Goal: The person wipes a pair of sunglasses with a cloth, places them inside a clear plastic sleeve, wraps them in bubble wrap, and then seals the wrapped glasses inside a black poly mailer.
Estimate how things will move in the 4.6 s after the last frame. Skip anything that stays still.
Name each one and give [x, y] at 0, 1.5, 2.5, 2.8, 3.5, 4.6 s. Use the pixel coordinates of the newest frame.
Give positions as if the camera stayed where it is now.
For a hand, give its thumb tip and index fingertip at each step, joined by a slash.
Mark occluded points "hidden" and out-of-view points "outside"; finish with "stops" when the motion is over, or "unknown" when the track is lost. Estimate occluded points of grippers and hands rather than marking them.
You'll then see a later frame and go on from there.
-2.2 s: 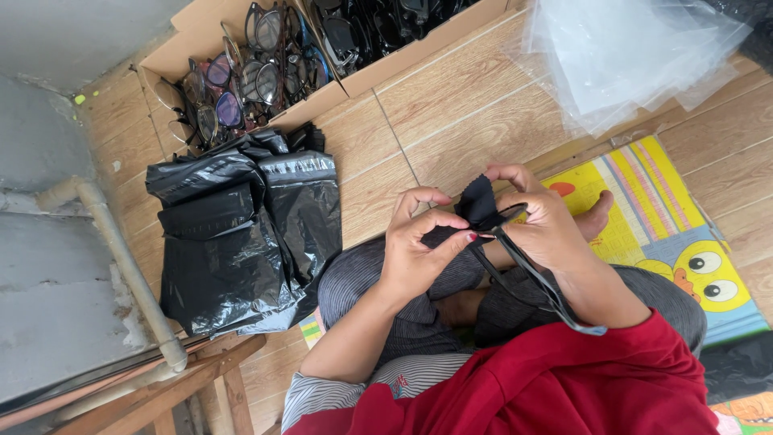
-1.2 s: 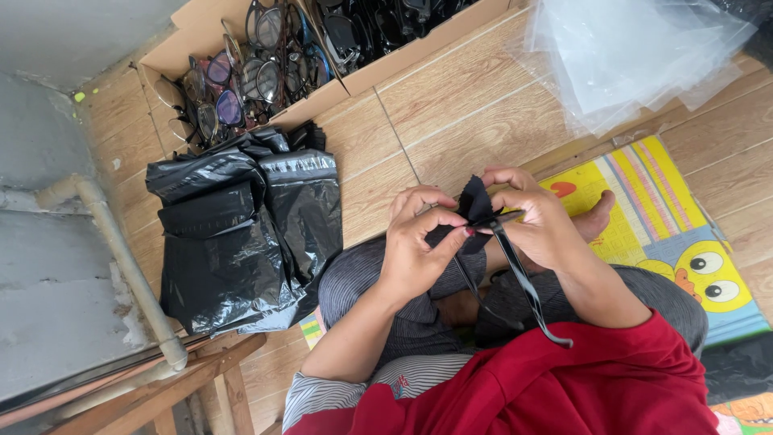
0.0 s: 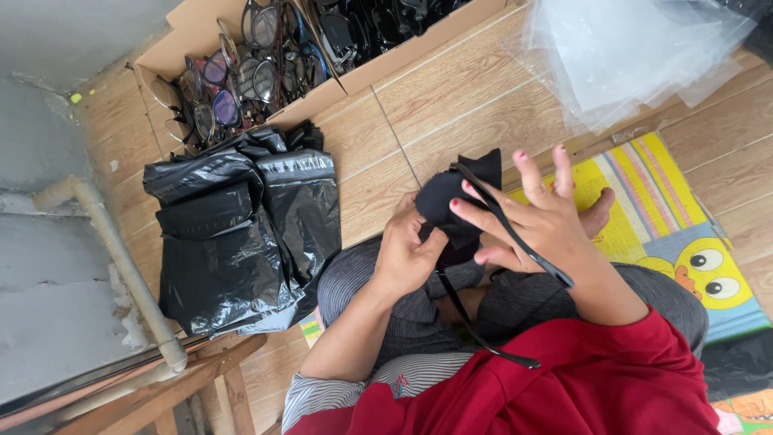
black sunglasses: [444, 227] [443, 222] [437, 213] [433, 209] [427, 202] [421, 195]
black cleaning cloth: [457, 199] [474, 199] [460, 230] [447, 226] [443, 226] [462, 221]
left hand: [447, 222]/[454, 216] [445, 219]/[436, 232] [431, 208]/[430, 220] [427, 207]/[423, 220] [418, 201]/[412, 214] [418, 197]/[417, 207]
right hand: [480, 257]/[455, 203] [496, 242]/[483, 197] [450, 256]/[433, 231] [456, 267]/[433, 232] [457, 272]/[425, 232] [462, 228]/[451, 220]

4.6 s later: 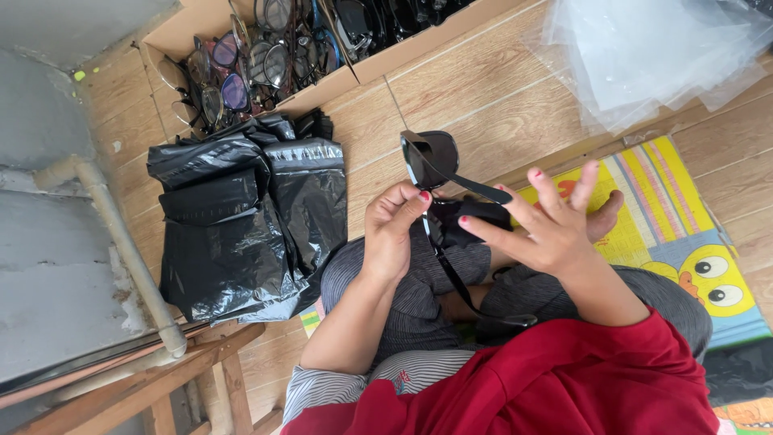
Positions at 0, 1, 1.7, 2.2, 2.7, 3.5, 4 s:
black sunglasses: [432, 193] [438, 198] [426, 190] [435, 196] [455, 212] [487, 234] [470, 221]
black cleaning cloth: [473, 221] [469, 225] [476, 119] stops
left hand: [429, 195]/[428, 205] [433, 198]/[428, 208] [420, 190]/[422, 198] [427, 197]/[423, 208] [451, 209]/[447, 221] [481, 237]/[476, 240] [463, 219]/[459, 231]
right hand: [473, 229]/[462, 220] [475, 224]/[488, 237] [496, 159]/[498, 117] [505, 344]/[521, 261] [490, 363]/[546, 302] [488, 206]/[511, 175] [491, 283]/[518, 245]

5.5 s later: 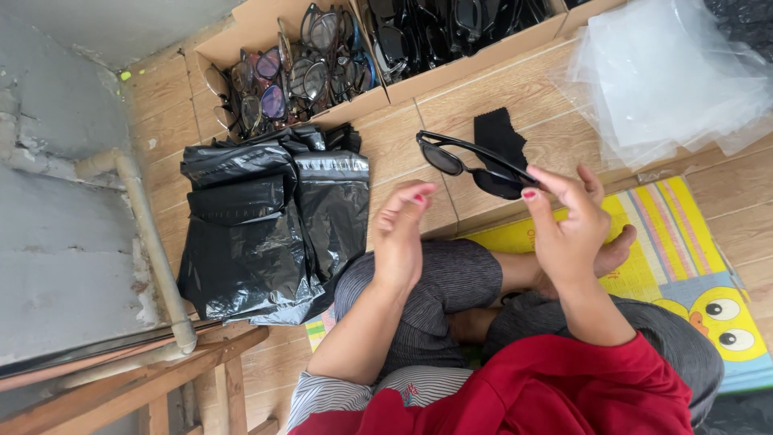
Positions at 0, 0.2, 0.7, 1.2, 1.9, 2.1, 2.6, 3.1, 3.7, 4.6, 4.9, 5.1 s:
black sunglasses: [472, 167] [470, 173] [468, 185] [462, 186] [457, 169] [461, 169] [475, 179] [475, 179] [475, 179] [475, 179] [461, 185] [461, 185]
clear plastic sleeve: hidden hidden hidden hidden hidden hidden hidden [633, 123] [526, 135] [390, 136] [393, 133] [406, 134]
left hand: [422, 199]/[431, 183] [390, 186]/[389, 168] [400, 176]/[405, 163] [397, 176]/[401, 161] [397, 173]/[385, 156] [393, 174]/[375, 155] [549, 181]/[534, 139] [558, 176]/[562, 161] [549, 168]/[544, 137] [442, 163]/[360, 99] [432, 162]/[348, 100] [439, 158]/[362, 96]
right hand: [524, 187]/[530, 170] [532, 177]/[530, 159] [530, 178]/[528, 160] [520, 179]/[519, 161] [504, 164]/[501, 154] [503, 162]/[502, 153] [559, 144]/[562, 130] [616, 146]/[632, 135] [547, 184]/[553, 189] [538, 183]/[537, 164] [511, 177]/[508, 168] [502, 184]/[503, 178]

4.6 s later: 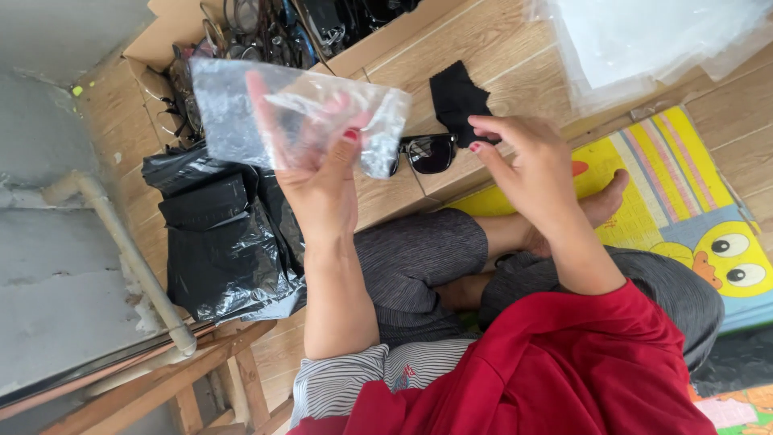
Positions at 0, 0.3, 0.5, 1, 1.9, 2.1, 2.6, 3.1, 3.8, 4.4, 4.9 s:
black sunglasses: [408, 152] [400, 154] [400, 154] [467, 115] [463, 116] [455, 115] [450, 115] [445, 114] [422, 116] [412, 112] [400, 110]
clear plastic sleeve: [300, 117] [297, 112] [304, 113] [298, 104] [338, 100] [352, 97] [394, 103] [411, 103] [398, 110] [412, 117] [413, 120]
left hand: [363, 137]/[257, 82] [357, 137]/[249, 85] [362, 131]/[262, 78] [338, 114]/[271, 76] [382, 123]/[305, 68] [391, 125]/[318, 67] [421, 133]/[361, 78] [436, 135]/[413, 102] [421, 119]/[414, 93] [443, 126]/[438, 101] [438, 125]/[426, 95]
right hand: [480, 141]/[474, 120] [457, 137]/[452, 128] [448, 146]/[449, 139] [538, 107]/[544, 98] [534, 110]/[541, 100] [526, 114]/[534, 102] [518, 119]/[526, 107] [523, 117]/[528, 107] [486, 139]/[497, 126] [478, 137]/[518, 111] [519, 119]/[492, 97]

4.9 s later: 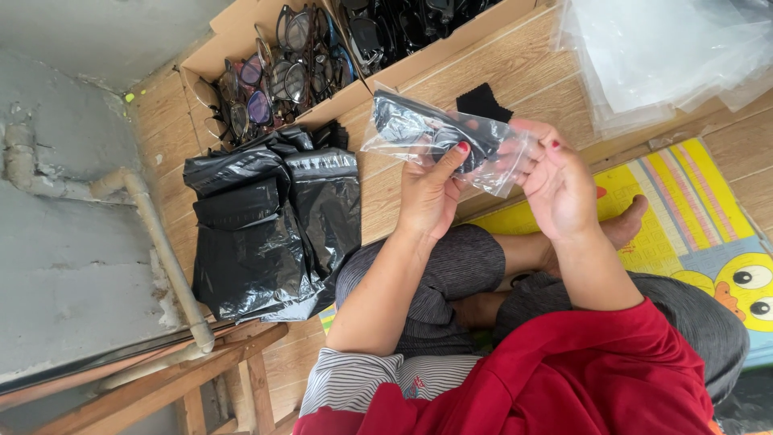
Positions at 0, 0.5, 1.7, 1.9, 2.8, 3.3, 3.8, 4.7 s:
black sunglasses: [435, 130] [483, 140] [421, 164] [430, 159] [430, 159] [430, 159] [430, 159] hidden
black cleaning cloth: [482, 104] [482, 104] [488, 112] [524, 96] [539, 69] stops
clear plastic sleeve: [449, 139] [496, 141] [434, 160] [443, 153] stops
black bubble wrap sheet: hidden hidden hidden hidden hidden hidden outside [421, 90]
left hand: [468, 146]/[457, 118] [422, 130]/[418, 110] [394, 160]/[381, 136] [419, 171]/[408, 133] [621, 100]/[629, 68] [716, 43]/[694, 20] outside [397, 133]/[402, 91]
right hand: [545, 144]/[518, 124] [579, 116]/[565, 124] [513, 140]/[505, 135] [513, 141]/[511, 125] [635, 99]/[630, 73] unknown

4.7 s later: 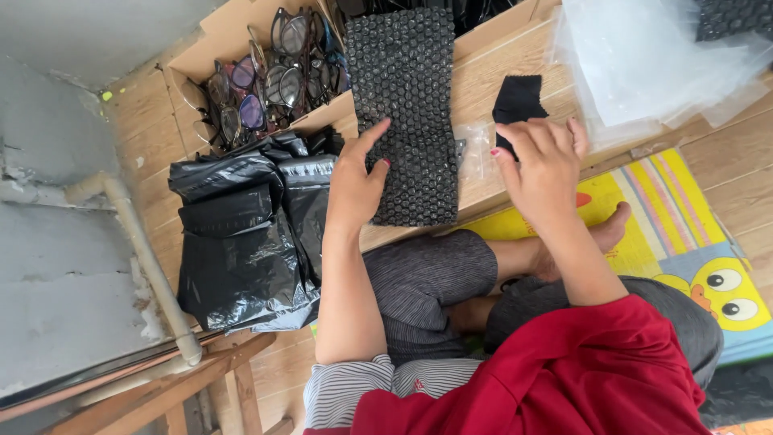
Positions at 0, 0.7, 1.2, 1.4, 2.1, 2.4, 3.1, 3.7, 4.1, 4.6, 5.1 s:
black sunglasses: hidden [498, 141] [542, 123] [507, 133] [454, 161] [449, 165] [448, 166] [464, 179] [467, 178] [468, 169] hidden
clear plastic sleeve: [473, 150] [520, 133] [544, 123] [509, 130] [457, 156] [453, 159] [459, 159] [470, 171] [470, 172] [482, 160] [498, 166]
black bubble wrap sheet: [405, 117] [420, 116] [442, 115] [436, 107] [431, 117] [431, 117] [431, 117] [431, 117] [435, 119] [436, 101] [440, 123]
left hand: [381, 160]/[387, 118] [397, 172]/[404, 141] [431, 186]/[426, 140] [434, 185]/[410, 133] [402, 179]/[410, 144] [406, 179]/[410, 152] [431, 184]/[428, 154] [472, 215]/[492, 188] [466, 226]/[485, 210] [439, 195]/[438, 188] [431, 185]/[429, 178]
right hand: [495, 145]/[497, 130] [573, 129]/[546, 120] [630, 115]/[625, 123] [577, 128]/[576, 126] [511, 142]/[502, 138] [505, 142]/[497, 137] [516, 142]/[514, 130] [528, 158]/[520, 145] [514, 165]/[502, 153] [534, 155]/[518, 140] [504, 196]/[492, 160]

